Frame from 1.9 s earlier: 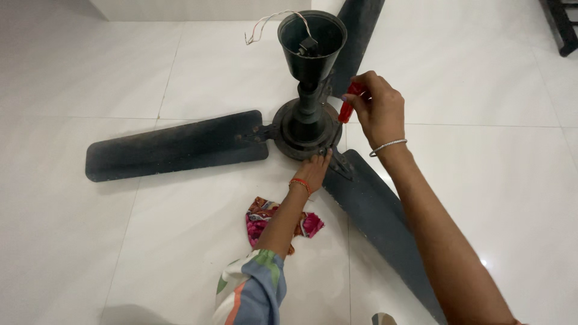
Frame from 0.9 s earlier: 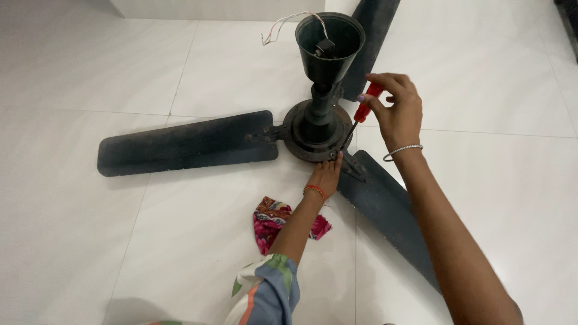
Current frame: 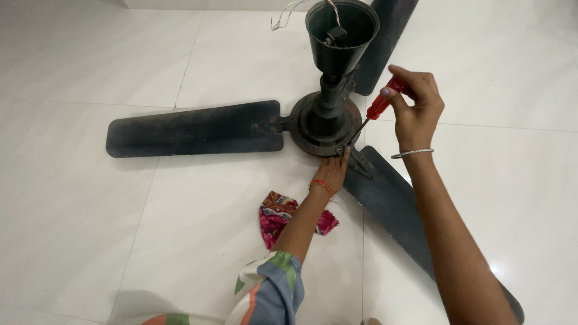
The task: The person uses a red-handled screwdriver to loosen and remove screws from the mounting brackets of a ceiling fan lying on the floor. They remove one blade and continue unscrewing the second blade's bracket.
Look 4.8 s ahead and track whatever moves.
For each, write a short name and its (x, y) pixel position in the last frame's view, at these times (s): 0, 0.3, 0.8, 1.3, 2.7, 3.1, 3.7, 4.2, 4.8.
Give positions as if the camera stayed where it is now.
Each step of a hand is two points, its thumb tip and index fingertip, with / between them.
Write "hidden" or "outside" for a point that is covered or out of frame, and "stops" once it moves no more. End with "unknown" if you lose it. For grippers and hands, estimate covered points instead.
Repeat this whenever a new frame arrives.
left hand: (341, 167)/(351, 140) (341, 169)/(350, 141) (344, 167)/(352, 139) (344, 166)/(352, 138) (340, 167)/(351, 139) (341, 164)/(354, 138) (335, 161)/(342, 142) (346, 157)/(353, 138) (347, 154)/(352, 142)
right hand: (383, 91)/(390, 69) (397, 83)/(399, 59) (387, 91)/(386, 69) (369, 96)/(371, 73) (383, 88)/(394, 71) (395, 88)/(391, 70) (399, 84)/(396, 73) (395, 87)/(390, 69) (404, 90)/(403, 72)

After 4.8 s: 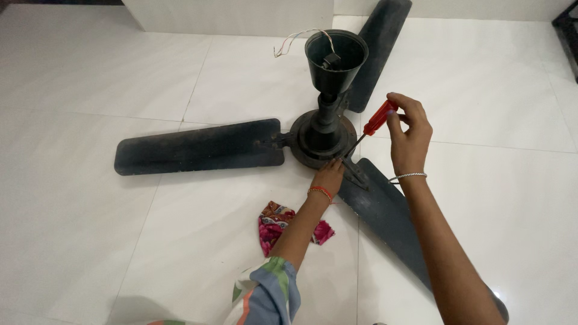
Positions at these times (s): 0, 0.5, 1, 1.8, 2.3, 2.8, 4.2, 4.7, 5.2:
right hand: (390, 111)/(388, 95) (379, 113)/(383, 97) (378, 117)/(386, 102) (396, 114)/(393, 99) (391, 112)/(397, 97) (390, 117)/(394, 93) (380, 119)/(388, 103) (383, 119)/(393, 107) (391, 115)/(398, 104)

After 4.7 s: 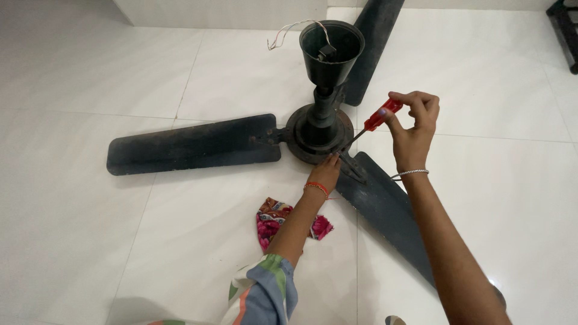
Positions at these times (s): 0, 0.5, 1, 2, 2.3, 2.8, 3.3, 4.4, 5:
right hand: (380, 111)/(390, 98) (388, 106)/(395, 95) (398, 109)/(408, 88) (398, 99)/(405, 92) (393, 104)/(406, 98) (388, 106)/(395, 94) (396, 101)/(396, 94) (402, 105)/(410, 83) (396, 108)/(397, 85)

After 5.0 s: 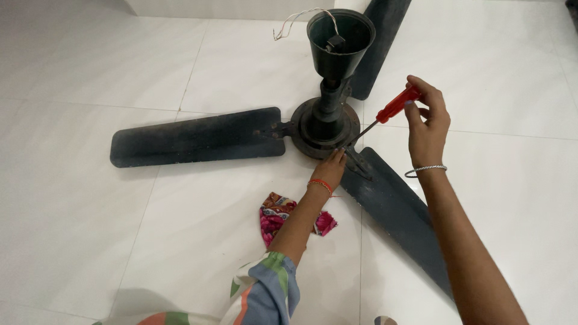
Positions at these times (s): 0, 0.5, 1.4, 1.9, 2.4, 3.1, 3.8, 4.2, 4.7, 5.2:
red-handled screwdriver: (385, 115) (387, 117) (387, 115) (387, 115) (387, 114) (383, 118) (383, 118) (391, 118) (411, 131) (425, 134)
small dark screw: hidden hidden hidden hidden hidden hidden hidden (346, 148) (345, 153) (333, 146)
left hand: (340, 164)/(347, 149) (339, 164)/(347, 148) (339, 165)/(348, 149) (339, 165)/(347, 149) (339, 164)/(347, 147) (338, 164)/(346, 148) (337, 165)/(344, 151) (335, 163)/(342, 153) (343, 159)/(344, 146) (337, 146)/(331, 146)
right hand: (407, 103)/(409, 78) (404, 103)/(405, 89) (403, 103)/(414, 81) (415, 101)/(418, 79) (414, 98)/(414, 80) (402, 101)/(409, 88) (412, 99)/(413, 83) (424, 102)/(424, 87) (459, 122)/(464, 106) (480, 134)/(489, 117)

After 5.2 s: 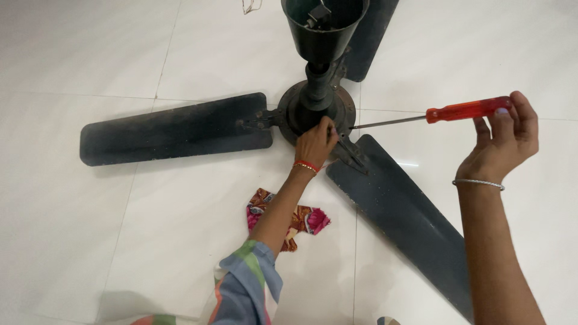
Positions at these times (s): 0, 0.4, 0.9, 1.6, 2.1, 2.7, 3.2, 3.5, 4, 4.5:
red-handled screwdriver: (435, 115) (380, 142) (335, 167) (342, 171) (312, 174) (376, 153) (371, 149) (366, 145) (380, 150) (419, 110)
dark fan blade: (418, 223) (418, 223) (418, 223) (418, 223) (427, 226) (453, 202) (446, 181) (440, 186) stops
small dark screw: (331, 129) hidden hidden (287, 162) stops
left hand: (336, 128)/(330, 128) (309, 160)/(314, 154) (302, 169)/(308, 163) (330, 192)/(335, 194) (306, 190)/(300, 202) (368, 167)/(367, 177) (360, 164)/(361, 172) (354, 162)/(358, 168) (342, 173)/(340, 174) (335, 141)/(305, 112)
right hand: (500, 115)/(512, 94) (426, 126)/(425, 108) (356, 143)/(353, 129) (373, 144)/(370, 131) (368, 188)/(352, 164) (384, 156)/(384, 136) (380, 145)/(387, 130) (407, 139)/(379, 129) (384, 134)/(381, 139) (434, 90)/(426, 97)

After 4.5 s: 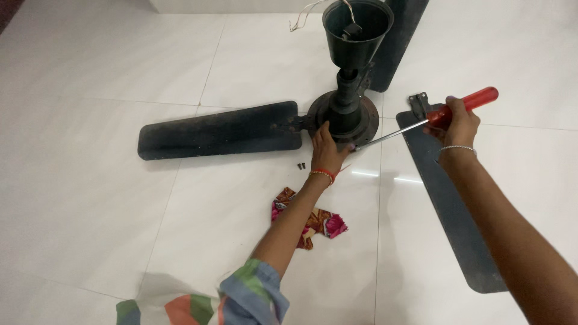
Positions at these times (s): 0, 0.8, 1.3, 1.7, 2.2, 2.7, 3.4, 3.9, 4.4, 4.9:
red-handled screwdriver: (435, 117) (437, 135) (435, 129) (439, 114) (431, 101) (427, 113) (423, 101) (423, 101) (421, 102) (398, 92)
dark ceiling fan: (343, 116) (341, 120) (341, 119) (336, 125) (337, 123) (335, 128) stops
left hand: (354, 147)/(326, 120) (346, 151)/(313, 146) (329, 147)/(307, 131) (323, 148)/(303, 131) (326, 155)/(330, 137) (356, 163)/(373, 152) (348, 162)/(373, 151) (344, 164)/(370, 156) (345, 163)/(371, 155) (357, 155)/(376, 138)
right hand: (450, 98)/(442, 105) (456, 122)/(448, 129) (454, 114)/(448, 122) (458, 98)/(464, 103) (432, 93)/(464, 76) (429, 109)/(457, 92) (421, 98)/(445, 80) (422, 97)/(445, 80) (421, 98)/(444, 82) (392, 86)/(411, 76)

